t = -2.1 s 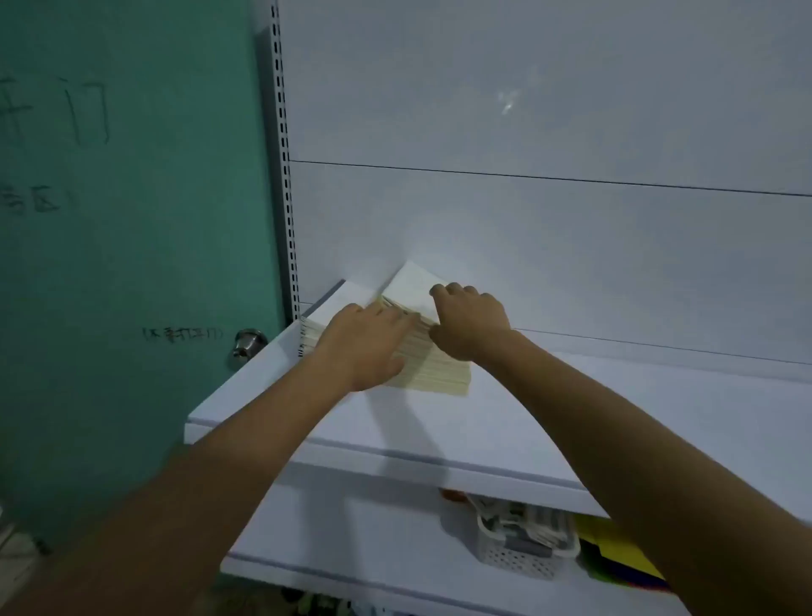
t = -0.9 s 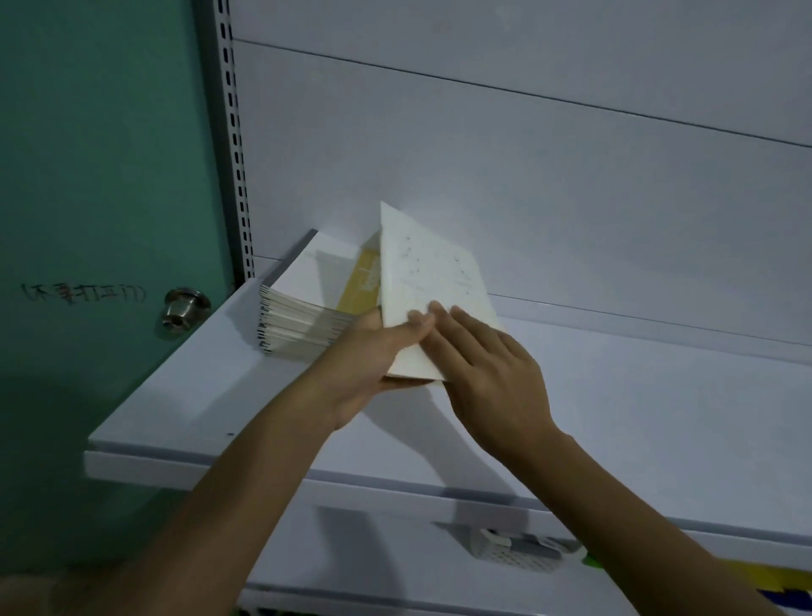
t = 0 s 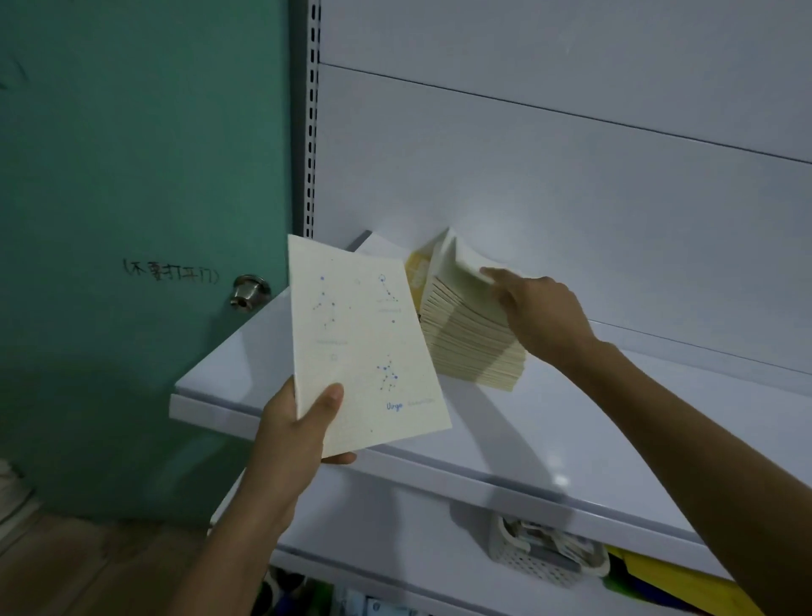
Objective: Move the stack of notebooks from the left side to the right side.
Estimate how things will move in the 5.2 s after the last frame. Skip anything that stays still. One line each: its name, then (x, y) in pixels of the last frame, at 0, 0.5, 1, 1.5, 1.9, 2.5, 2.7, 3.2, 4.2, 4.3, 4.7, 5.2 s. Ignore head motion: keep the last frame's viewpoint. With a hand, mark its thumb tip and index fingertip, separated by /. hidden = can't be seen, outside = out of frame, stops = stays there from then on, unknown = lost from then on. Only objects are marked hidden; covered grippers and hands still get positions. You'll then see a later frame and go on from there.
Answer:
cream notebook with blue constellations: (364, 345) (350, 277) (439, 258) (631, 301) outside outside outside hidden hidden hidden hidden hidden
cream notebook with faint constellations: (472, 264) (445, 291) (532, 289) (676, 352) outside outside outside outside outside outside stops
left hand: (337, 383)/(338, 363) (361, 320)/(369, 303) (475, 342)/(468, 310) (660, 388)/(662, 357) outside outside outside outside outside outside (722, 407)/(707, 384) (457, 359)/(466, 365)
right hand: (498, 284)/(485, 264) (457, 363)/(427, 332) (572, 330)/(614, 284) (762, 399)/(735, 370) outside outside outside outside outside outside (753, 378)/(742, 373) (463, 271)/(468, 242)

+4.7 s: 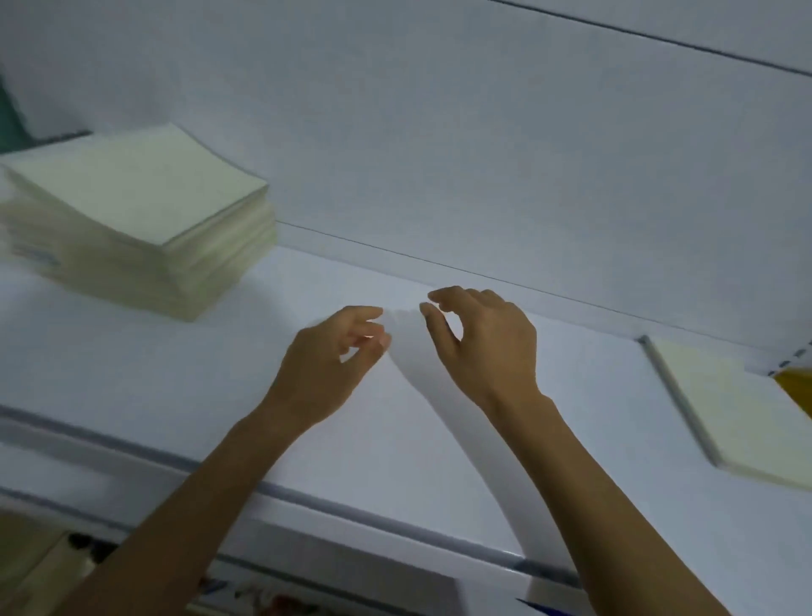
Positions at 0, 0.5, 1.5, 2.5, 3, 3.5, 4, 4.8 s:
cream notebook with faint constellations: (142, 182) (142, 182) (166, 232) (124, 231) (74, 218) (94, 218) (132, 287) (624, 586)
cream notebook with green constellations: hidden hidden hidden (68, 113) outside outside (15, 315) outside
left hand: (387, 339)/(386, 312) (27, 276)/(56, 286) outside/(9, 269) outside outside outside (7, 383)/(17, 345) outside
right hand: (429, 303)/(434, 299) outside outside/(31, 264) (102, 105)/(135, 93) outside/(12, 260) (107, 283)/(167, 253) (155, 351)/(170, 345) outside

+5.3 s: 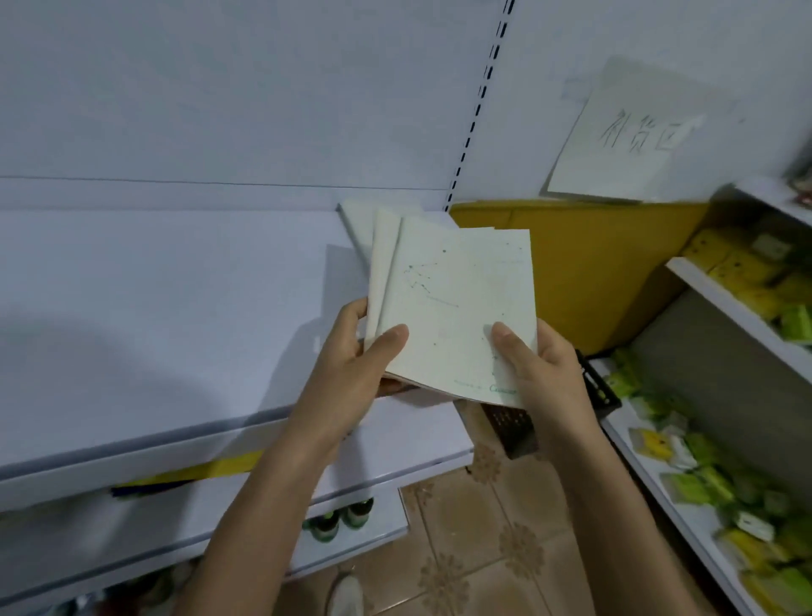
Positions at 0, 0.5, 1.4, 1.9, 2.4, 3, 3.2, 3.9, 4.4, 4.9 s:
cream notebook with faint constellations: (383, 267) (367, 225) hidden hidden hidden hidden hidden hidden hidden hidden
cream notebook with green constellations: (459, 311) (414, 252) (385, 240) (382, 241) (379, 213) stops
left hand: (401, 326)/(392, 300) (395, 249)/(359, 259) (391, 276)/(360, 237) (383, 274)/(355, 241) (356, 315)/(315, 263) unknown
right hand: (497, 325)/(491, 310) (446, 246)/(445, 251) (438, 272)/(445, 236) (433, 273)/(445, 228) (423, 293)/(436, 241) unknown

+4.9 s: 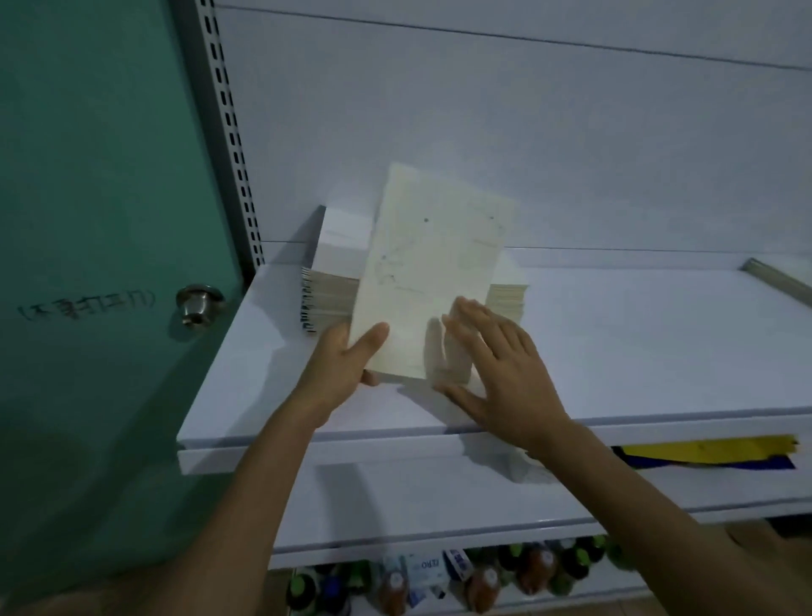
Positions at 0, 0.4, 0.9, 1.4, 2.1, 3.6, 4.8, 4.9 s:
cream notebook with green constellations: (431, 273) (366, 272) (370, 280) (315, 283) (335, 284) outside (792, 248) (766, 269)
cream notebook with blue constellations: (510, 269) (510, 269) (409, 225) (376, 282) (447, 307) outside outside outside
left hand: (382, 320)/(387, 320) (340, 318)/(341, 310) (342, 319)/(344, 315) (349, 324)/(349, 318) (414, 381)/(407, 359) outside outside outside
right hand: (435, 375)/(447, 316) (439, 317)/(459, 243) (433, 273)/(431, 236) (371, 361)/(365, 324) (524, 333)/(506, 322) outside outside outside

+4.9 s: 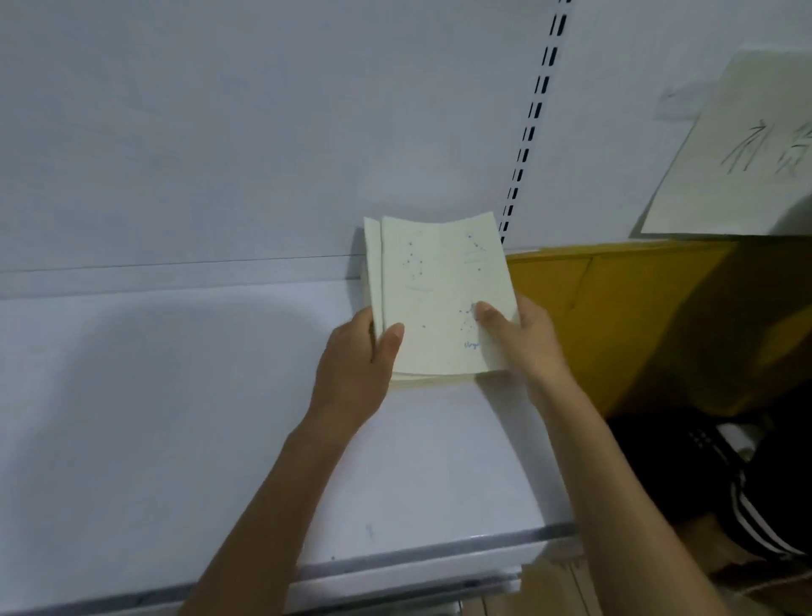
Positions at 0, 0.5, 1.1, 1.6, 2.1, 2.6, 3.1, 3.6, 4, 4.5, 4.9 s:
cream notebook with green constellations: (373, 279) (378, 312) hidden hidden hidden hidden hidden hidden hidden hidden hidden
cream notebook with blue constellations: (447, 296) (421, 315) (409, 312) (413, 313) (432, 301) (459, 259) stops
left hand: (397, 322)/(395, 316) (437, 375)/(364, 291) (419, 375)/(366, 300) (435, 369)/(369, 296) (425, 371)/(358, 301) outside outside outside outside outside outside
right hand: (479, 302)/(478, 295) (483, 315)/(495, 287) (482, 309)/(480, 292) (486, 322)/(473, 304) (467, 320)/(481, 287) outside outside outside outside outside outside

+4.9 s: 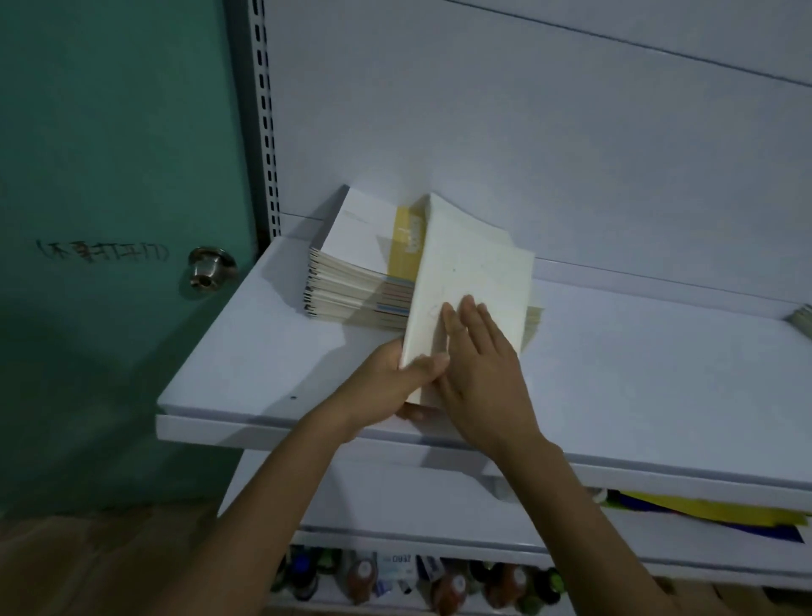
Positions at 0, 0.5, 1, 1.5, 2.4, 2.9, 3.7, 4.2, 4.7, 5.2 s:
cream notebook with red constellations: (467, 298) (395, 283) (382, 279) (375, 284) (323, 268) (374, 247) outside outside outside outside
cream notebook with faint constellations: hidden (489, 244) (487, 256) (457, 248) (405, 285) (486, 288) outside outside outside outside
left hand: (447, 345)/(454, 340) (361, 322)/(363, 310) (350, 317)/(352, 304) (351, 315)/(354, 303) (369, 335)/(360, 307) (413, 368)/(406, 329) outside outside outside outside
right hand: (424, 359)/(447, 304) (473, 273)/(469, 250) (476, 290)/(474, 271) (445, 291)/(445, 262) (379, 371)/(381, 328) (531, 346)/(540, 322) outside outside outside outside

